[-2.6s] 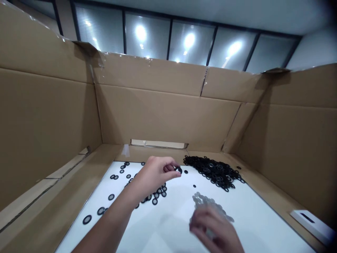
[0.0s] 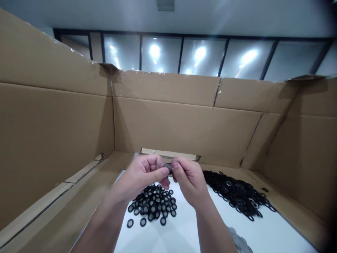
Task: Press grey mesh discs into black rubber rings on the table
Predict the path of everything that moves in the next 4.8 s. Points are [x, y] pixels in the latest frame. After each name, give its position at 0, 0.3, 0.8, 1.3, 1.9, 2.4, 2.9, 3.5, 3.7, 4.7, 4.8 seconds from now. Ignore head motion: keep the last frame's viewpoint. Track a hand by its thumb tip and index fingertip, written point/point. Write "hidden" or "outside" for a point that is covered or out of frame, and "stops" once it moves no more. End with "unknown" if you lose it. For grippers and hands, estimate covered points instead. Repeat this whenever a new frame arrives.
black rubber ring: [168, 168] [163, 173] [170, 163] [166, 172] [167, 166] [164, 173] [156, 177] [154, 170] [152, 177] [163, 172] [165, 176]
grey mesh disc: [168, 167] [163, 173] [170, 163] [166, 172] [167, 166] [164, 173] [156, 177] [153, 177] [152, 177] [163, 172] [165, 176]
left hand: [171, 168]/[163, 175] [166, 178]/[154, 181] [170, 162]/[170, 165] [169, 171]/[161, 177] [168, 166]/[167, 169] [167, 174]/[159, 179] [161, 178]/[152, 180] [158, 172]/[151, 180] [153, 176]/[146, 185] [165, 173]/[160, 183] [169, 175]/[157, 184]
right hand: [173, 162]/[176, 178] [166, 170]/[174, 183] [174, 160]/[172, 175] [169, 164]/[173, 182] [172, 165]/[170, 179] [169, 167]/[172, 185] [162, 174]/[164, 188] [157, 170]/[161, 189] [156, 174]/[159, 195] [165, 167]/[169, 185] [167, 167]/[171, 186]

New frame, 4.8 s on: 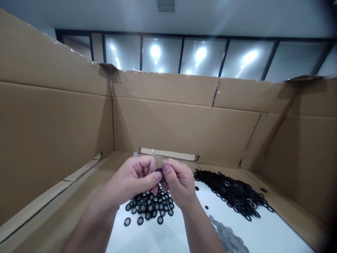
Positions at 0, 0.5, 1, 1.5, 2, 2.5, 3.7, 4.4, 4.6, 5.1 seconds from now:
black rubber ring: [160, 174] [157, 170] [160, 167] [159, 169] [163, 168] [163, 165] [161, 164] stops
grey mesh disc: [160, 174] [160, 172] [159, 171] [159, 169] [163, 168] [163, 165] stops
left hand: [163, 172]/[152, 181] [160, 170]/[151, 177] [162, 166]/[157, 173] [162, 168]/[153, 174] [162, 170]/[162, 175] [162, 164]/[159, 170] [161, 163]/[160, 168] [163, 164]/[160, 169] stops
right hand: [162, 165]/[166, 183] [161, 168]/[164, 183] [164, 163]/[167, 177] [164, 165]/[166, 179] [167, 158]/[168, 177] [170, 156]/[168, 174] [166, 158]/[162, 170] [159, 172]/[158, 160] [160, 170]/[159, 162] [159, 171]/[160, 159]

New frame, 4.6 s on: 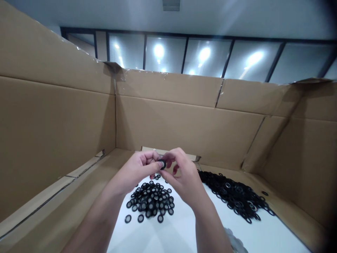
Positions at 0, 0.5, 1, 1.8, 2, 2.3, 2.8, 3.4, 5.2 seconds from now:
black rubber ring: hidden hidden hidden hidden hidden hidden hidden [196, 194] [195, 209]
left hand: [165, 163]/[163, 166] [166, 163]/[161, 168] [166, 164]/[161, 168] [163, 165]/[159, 168] [160, 166]/[157, 168] [157, 163]/[157, 166] [161, 166]/[160, 171] [201, 202]/[197, 202] [199, 213]/[192, 223]
right hand: [162, 169]/[162, 161] [161, 170]/[162, 158] [162, 170]/[160, 161] [193, 155]/[202, 146] [209, 158]/[211, 157] [216, 183]/[217, 180] [213, 183]/[214, 179] [200, 192]/[200, 193] unknown

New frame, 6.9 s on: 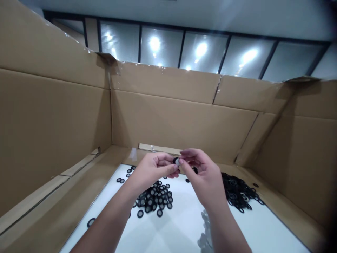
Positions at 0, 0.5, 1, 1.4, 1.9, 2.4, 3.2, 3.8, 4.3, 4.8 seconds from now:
black rubber ring: [176, 162] [179, 163] [183, 168] [182, 167] [181, 167] [175, 158] [174, 162] [169, 172] [164, 176] [170, 170]
grey mesh disc: [177, 163] [179, 164] [183, 169] [183, 168] [182, 169] [176, 160] [174, 162] [169, 172] [164, 175] [170, 169]
left hand: [181, 166]/[179, 165] [182, 164]/[180, 168] [185, 169]/[182, 173] [185, 168]/[181, 172] [183, 168]/[180, 172] [178, 159]/[180, 163] [179, 162]/[178, 168] [173, 174]/[166, 180] [168, 180]/[164, 183] [174, 173]/[169, 177]
right hand: [182, 160]/[181, 156] [194, 207]/[187, 191] unknown

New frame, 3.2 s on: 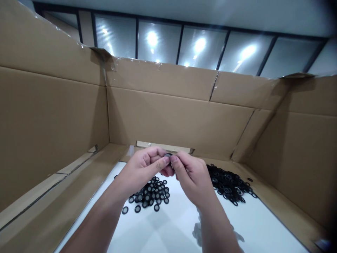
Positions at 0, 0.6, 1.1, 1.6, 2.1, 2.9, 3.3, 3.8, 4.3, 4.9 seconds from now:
black rubber ring: [168, 158] [163, 168] [159, 172] [164, 166] [157, 175] [164, 163] [161, 166] [161, 162] [161, 167] [152, 173]
grey mesh disc: [168, 158] [163, 167] [159, 171] [164, 165] [157, 175] [164, 163] [161, 166] [161, 163] [161, 167] [152, 173]
left hand: [172, 158]/[172, 164] [166, 170]/[161, 175] [162, 176]/[159, 179] [167, 168]/[164, 172] [159, 179]/[148, 178] [166, 163]/[163, 168] [165, 164]/[160, 173] [165, 162]/[163, 167] [165, 168]/[160, 174] [157, 175]/[144, 176]
right hand: [173, 158]/[178, 175] [167, 166]/[177, 184] [162, 171]/[173, 182] [166, 164]/[177, 179] [160, 170]/[172, 187] [167, 159]/[171, 177] [165, 162]/[168, 181] [166, 162]/[164, 176] [166, 163]/[174, 179] [159, 169]/[165, 183]

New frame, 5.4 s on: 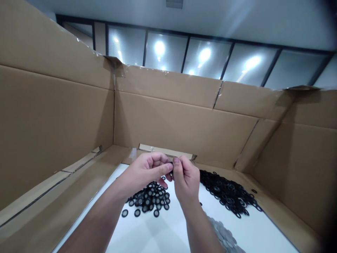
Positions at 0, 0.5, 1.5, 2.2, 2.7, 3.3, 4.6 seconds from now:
black rubber ring: [172, 167] [171, 168] [167, 165] [173, 169] [169, 175] [174, 168] [171, 160]
grey mesh disc: [172, 167] [171, 168] [167, 165] [173, 169] [169, 175] [174, 168] [171, 160]
left hand: [174, 166]/[173, 170] [175, 167]/[171, 175] [170, 165]/[169, 168] [177, 170]/[170, 175] [174, 179]/[158, 177] [173, 166]/[169, 173] [168, 162]/[174, 160]
right hand: [175, 160]/[177, 175] [175, 160]/[178, 175] [171, 163]/[171, 175] [176, 164]/[181, 182] [173, 167]/[178, 182] [177, 163]/[179, 179] [175, 163]/[171, 162]

